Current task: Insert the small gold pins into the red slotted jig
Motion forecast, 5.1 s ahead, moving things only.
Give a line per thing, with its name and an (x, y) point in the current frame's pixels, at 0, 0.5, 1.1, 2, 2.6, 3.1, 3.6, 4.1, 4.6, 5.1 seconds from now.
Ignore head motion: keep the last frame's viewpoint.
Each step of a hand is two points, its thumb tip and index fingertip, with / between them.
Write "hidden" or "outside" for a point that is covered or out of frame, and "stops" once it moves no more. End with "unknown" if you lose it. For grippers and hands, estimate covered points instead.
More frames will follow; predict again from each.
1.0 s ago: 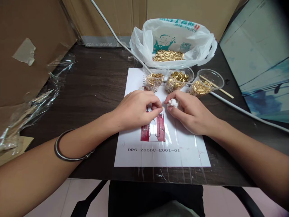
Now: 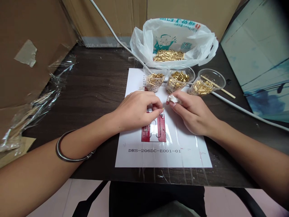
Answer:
crumpled white tissue: (173, 99) (166, 106) (165, 107) (168, 107) (173, 104) (174, 102) (175, 100) (169, 106) (164, 108) (165, 109)
right hand: (171, 103)/(172, 108) (171, 106)/(167, 107) (167, 111)/(168, 113) (169, 110)/(172, 113) (171, 107)/(170, 103) (170, 105)/(167, 101) (170, 98)/(177, 111) (168, 108)/(177, 114) (166, 109)/(172, 116) (165, 107)/(170, 116)

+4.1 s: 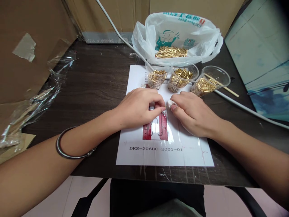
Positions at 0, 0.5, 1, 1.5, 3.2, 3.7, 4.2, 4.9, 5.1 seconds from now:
crumpled white tissue: (171, 104) (166, 106) (166, 107) (167, 105) hidden hidden (227, 133) hidden hidden
right hand: (170, 106)/(179, 112) (168, 107)/(174, 114) (167, 105)/(172, 114) (167, 104)/(173, 110) unknown

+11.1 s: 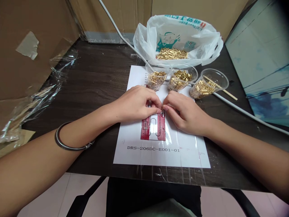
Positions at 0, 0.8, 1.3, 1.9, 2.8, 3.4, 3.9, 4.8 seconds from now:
crumpled white tissue: hidden (256, 48) (257, 49) (258, 50) (182, 100) (182, 101) (176, 99) (171, 101)
small gold pin: hidden hidden hidden (212, 65) (162, 104) (163, 104) stops
right hand: (164, 109)/(166, 112) (229, 56)/(226, 58) (205, 81)/(201, 81) (216, 64)/(214, 63) (164, 105)/(165, 105) (166, 105)/(165, 106) (170, 105)/(165, 101) (168, 105)/(171, 108)

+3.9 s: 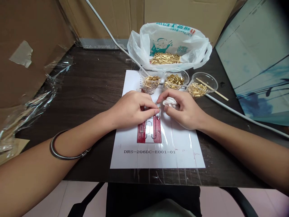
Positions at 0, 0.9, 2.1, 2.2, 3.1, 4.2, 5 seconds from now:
crumpled white tissue: (170, 102) (165, 105) (168, 105) (167, 103) (163, 106) stops
right hand: (165, 109)/(159, 105) (162, 108)/(166, 111) (159, 110)/(167, 110) (162, 106)/(168, 111) (161, 107)/(165, 110) stops

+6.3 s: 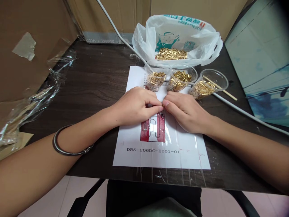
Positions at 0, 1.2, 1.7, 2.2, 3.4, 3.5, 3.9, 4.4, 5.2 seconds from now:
left hand: (162, 109)/(158, 116) (161, 111)/(163, 113) (162, 112)/(164, 113) (162, 110)/(163, 115) (163, 111)/(163, 115) (163, 111)/(163, 115) (162, 112)/(162, 115) (162, 111)/(161, 115) (163, 112)/(164, 114)
right hand: (164, 102)/(172, 112) (165, 106)/(169, 114) (167, 109)/(169, 114) (169, 110)/(173, 114) (168, 110)/(171, 116) (168, 110)/(171, 115) (168, 111)/(171, 116) (167, 111)/(171, 115) (166, 109)/(172, 116)

